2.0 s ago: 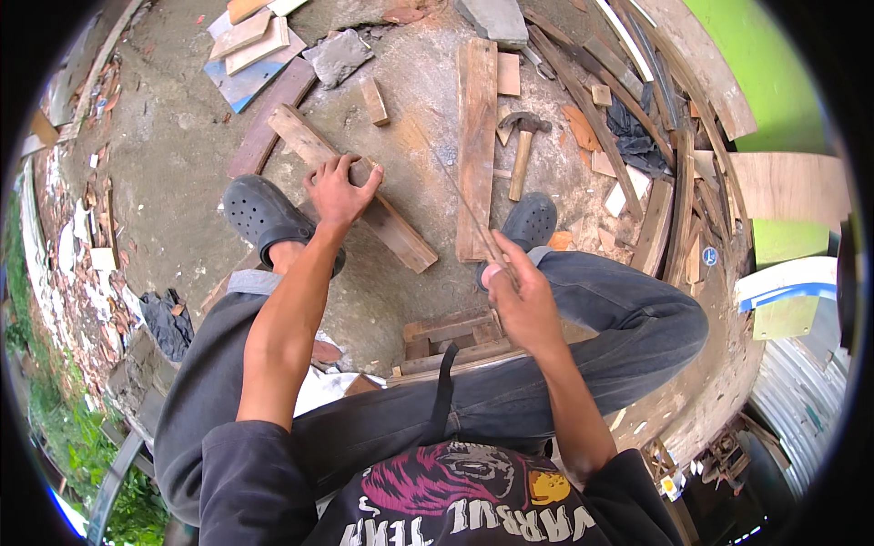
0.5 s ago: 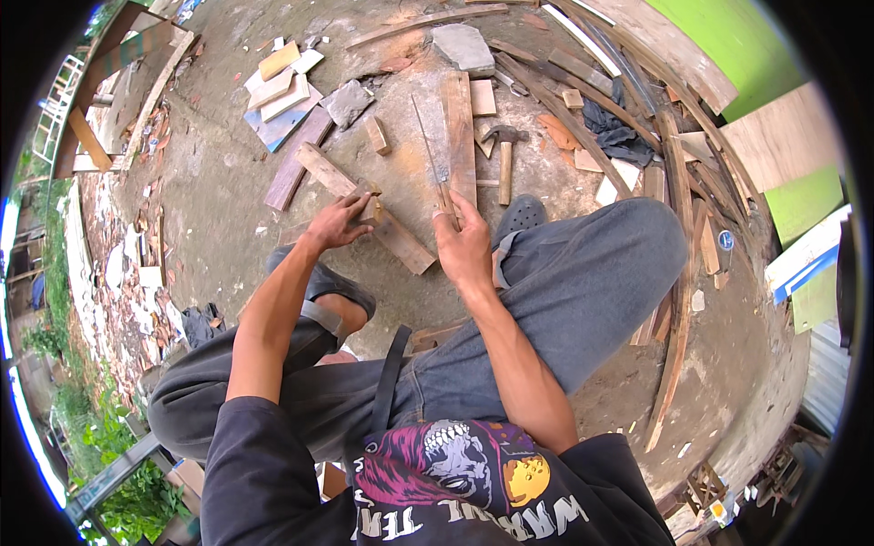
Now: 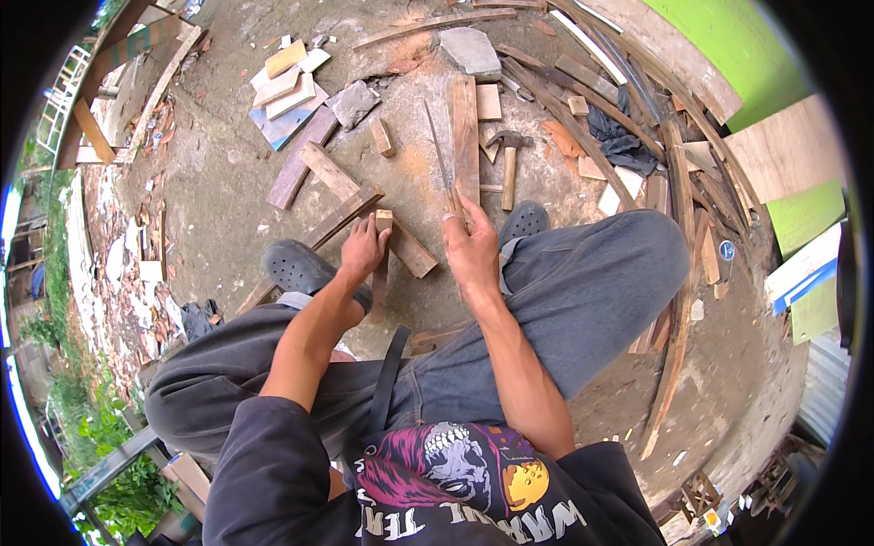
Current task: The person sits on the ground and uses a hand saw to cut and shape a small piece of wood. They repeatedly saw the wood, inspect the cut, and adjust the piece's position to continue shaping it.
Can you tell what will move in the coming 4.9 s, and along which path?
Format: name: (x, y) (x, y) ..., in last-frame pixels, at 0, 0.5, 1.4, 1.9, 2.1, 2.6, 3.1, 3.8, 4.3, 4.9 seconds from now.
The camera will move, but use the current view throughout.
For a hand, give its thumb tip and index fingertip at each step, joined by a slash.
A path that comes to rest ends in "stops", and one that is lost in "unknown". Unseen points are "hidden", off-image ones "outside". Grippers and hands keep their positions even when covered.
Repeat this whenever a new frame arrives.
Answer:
hand saw: (444, 171) (443, 167) (415, 215) (388, 230) (382, 234) (371, 192) (383, 225) (386, 202) (394, 229) (379, 202)
short wood piece: (382, 248) (364, 218) (367, 210) (373, 205) (373, 206) (373, 205) (375, 207) (374, 205) (370, 204) (367, 206)
left hand: (392, 233)/(369, 211) (371, 232)/(370, 208) (386, 221)/(369, 195) (367, 184)/(375, 191) (363, 183)/(368, 195) (363, 182)/(369, 195) (362, 183)/(371, 197) (365, 188)/(373, 197) (371, 193)/(375, 193) (372, 198)/(374, 200)
right hand: (446, 217)/(455, 203) (449, 216)/(460, 198) (435, 260)/(446, 242) (403, 279)/(411, 257) (397, 295)/(406, 270) (384, 243)/(391, 226) (397, 271)/(402, 251) (402, 253)/(409, 231) (413, 263)/(417, 255) (395, 238)/(398, 233)

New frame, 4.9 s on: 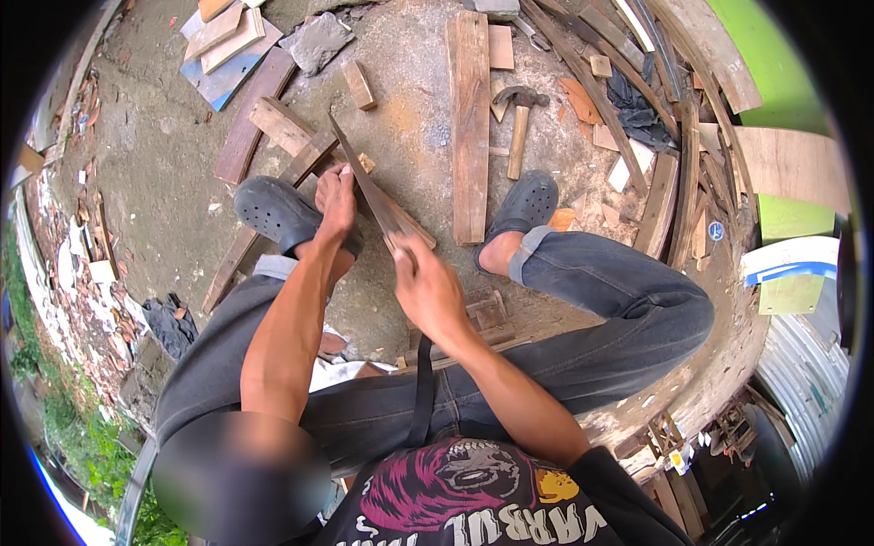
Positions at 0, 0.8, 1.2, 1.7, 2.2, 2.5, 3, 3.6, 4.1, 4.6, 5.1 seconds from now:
hand saw: (369, 191) (348, 161) (366, 187) (402, 234) (390, 229) (377, 205) (380, 217) (377, 216) (391, 215) (378, 212) (377, 191)
right hand: (396, 242)/(396, 230) (385, 229)/(386, 219) (406, 251)/(406, 240) (439, 295)/(440, 271) (426, 308)/(425, 277) (407, 290)/(407, 258) (402, 281)/(403, 254) (396, 275)/(396, 247) (417, 295)/(418, 264) (404, 278)/(403, 254) (400, 253)/(401, 230)

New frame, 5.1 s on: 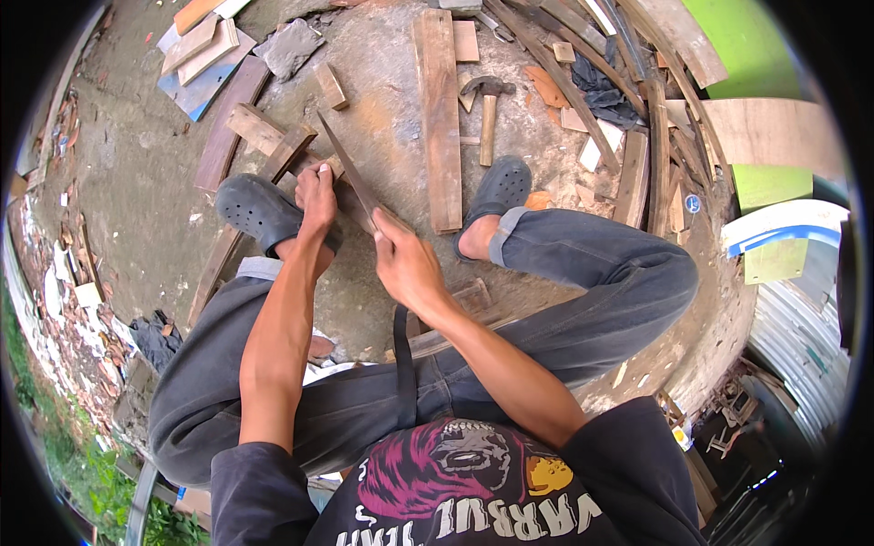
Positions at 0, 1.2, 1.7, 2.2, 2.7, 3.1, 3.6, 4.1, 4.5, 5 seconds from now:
hand saw: (355, 182) (350, 189) (436, 175) (429, 142) (436, 159) (449, 151) (445, 156) (378, 215) (366, 197) (358, 182)
short wood piece: (314, 172) (316, 171) (327, 169) (316, 178) (318, 172) (331, 181) (319, 157) (320, 161) stops
left hand: (322, 166)/(322, 165) (322, 167)/(324, 166) (332, 152)/(320, 159) (333, 140)/(317, 150) (336, 181)/(310, 166) (338, 188)/(327, 163) (331, 181)/(307, 146) stops
right hand: (381, 240)/(381, 219) (371, 231)/(370, 211) (487, 235)/(472, 215) (462, 196)/(459, 175) (464, 206)/(464, 190) (472, 197)/(471, 177) (473, 208)/(472, 186) (415, 272)/(412, 246) (400, 254)/(396, 235) (388, 231)/(384, 213)

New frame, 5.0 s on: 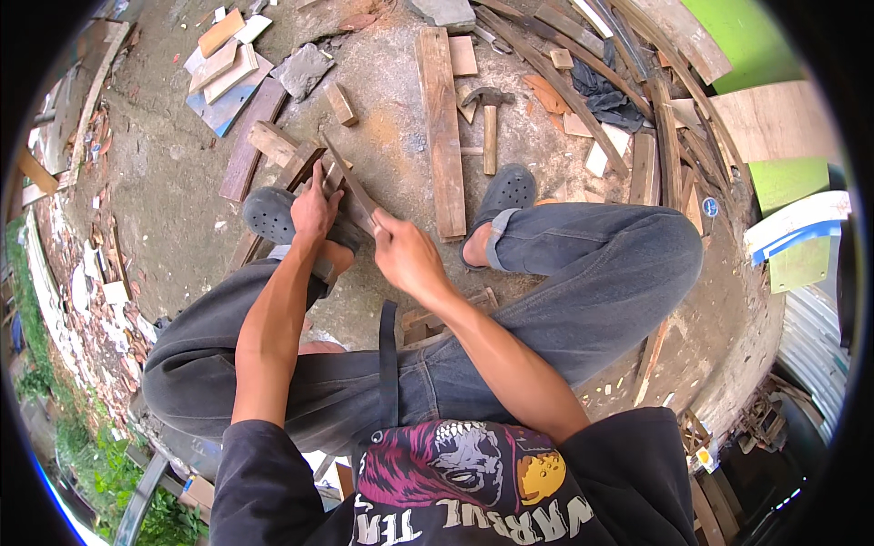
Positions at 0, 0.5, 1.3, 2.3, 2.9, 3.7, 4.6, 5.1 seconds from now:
hand saw: (355, 187) (379, 192) (492, 170) (426, 150) (422, 147) (529, 154) (469, 148) (434, 161)
short wood piece: (332, 180) (334, 167) (330, 164) (341, 185) (353, 199) outside outside outside
left hand: (340, 195)/(316, 161) (351, 175)/(317, 156) (348, 162)/(317, 163) (333, 224)/(298, 212) (348, 237)/(325, 231) (320, 32)/(299, 35) (328, 194)/(294, 173) (335, 149)/(310, 146)
right hand: (382, 231)/(381, 216) (417, 223)/(412, 213) (519, 215)/(529, 197) (466, 190)/(482, 165) (456, 184)/(473, 161) (530, 179)/(545, 167) (492, 187)/(510, 167) (463, 210)/(481, 189)

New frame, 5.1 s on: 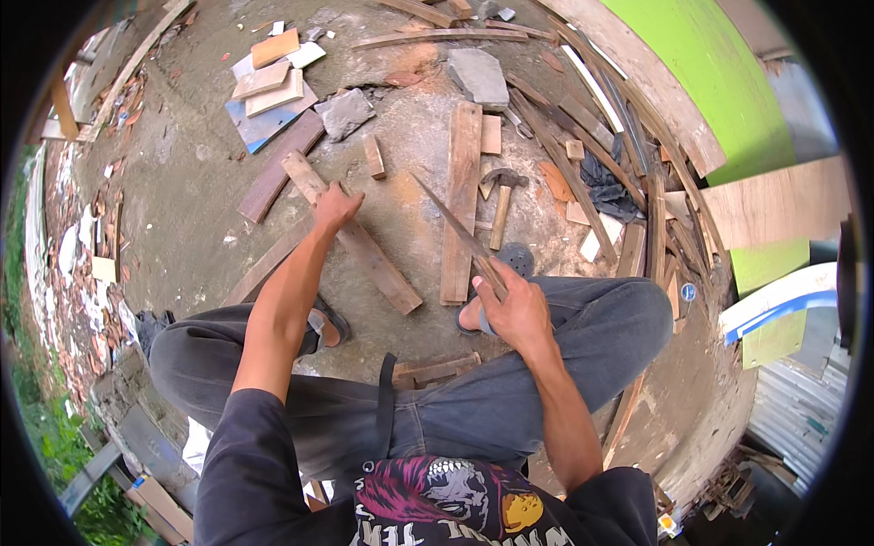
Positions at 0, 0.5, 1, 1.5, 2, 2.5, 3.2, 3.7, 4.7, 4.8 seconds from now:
hand saw: (462, 233) (464, 228) (472, 234) (459, 218) (525, 188) (555, 212) (560, 252) (570, 246) (564, 277) (560, 273)
long dark wooden beam: (280, 253) (299, 229) (280, 255) (269, 266) (243, 189) (201, 151) (451, 161) (445, 172) (485, 169) (465, 168)
left hand: (360, 196)/(336, 187) (347, 182)/(335, 189) (321, 247)/(295, 219) (309, 249)/(290, 223) (260, 190)/(239, 165) (163, 101)/(175, 90) (392, 22)/(418, 32) (312, 45)/(369, 41) (218, 97)/(286, 57) (227, 100)/(292, 64)
right hand: (480, 282)/(495, 265) (478, 277)/(492, 260) (491, 281)/(504, 264) (482, 263)/(500, 243) (547, 201)/(547, 187) (560, 253)/(560, 242) (535, 287)/(560, 262) (510, 293)/(568, 259) (587, 238)/(617, 199) (578, 235)/(598, 196)

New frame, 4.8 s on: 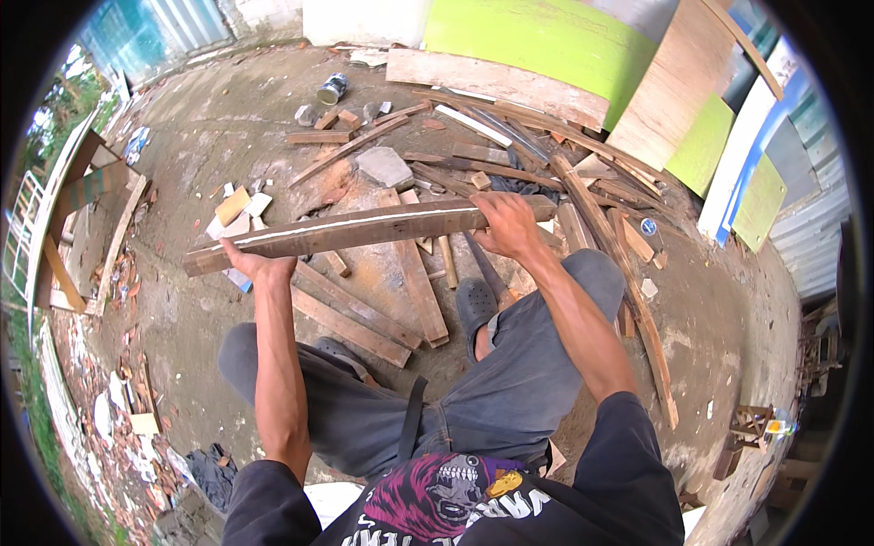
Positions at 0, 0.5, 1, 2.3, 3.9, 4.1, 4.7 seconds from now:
long dark wooden beam: (369, 227) (319, 248) (274, 300) (318, 224) (356, 251) (340, 253) (316, 285)
light brown wooden beam: (347, 326) (347, 326) (347, 326) (347, 326) (281, 329) (253, 347) (260, 385)
left hand: (219, 239)/(249, 209) (226, 246)/(245, 240) (209, 312)/(213, 323) (248, 215)/(261, 222) (259, 292)/(235, 306) (246, 310)/(213, 318) (263, 356)/(225, 363)
right hand: (480, 231)/(474, 197) (462, 227)/(451, 212) (404, 239)/(400, 234) (366, 256)/(354, 212) (421, 277)/(391, 227) (401, 280)/(367, 234) (386, 296)/(338, 259)

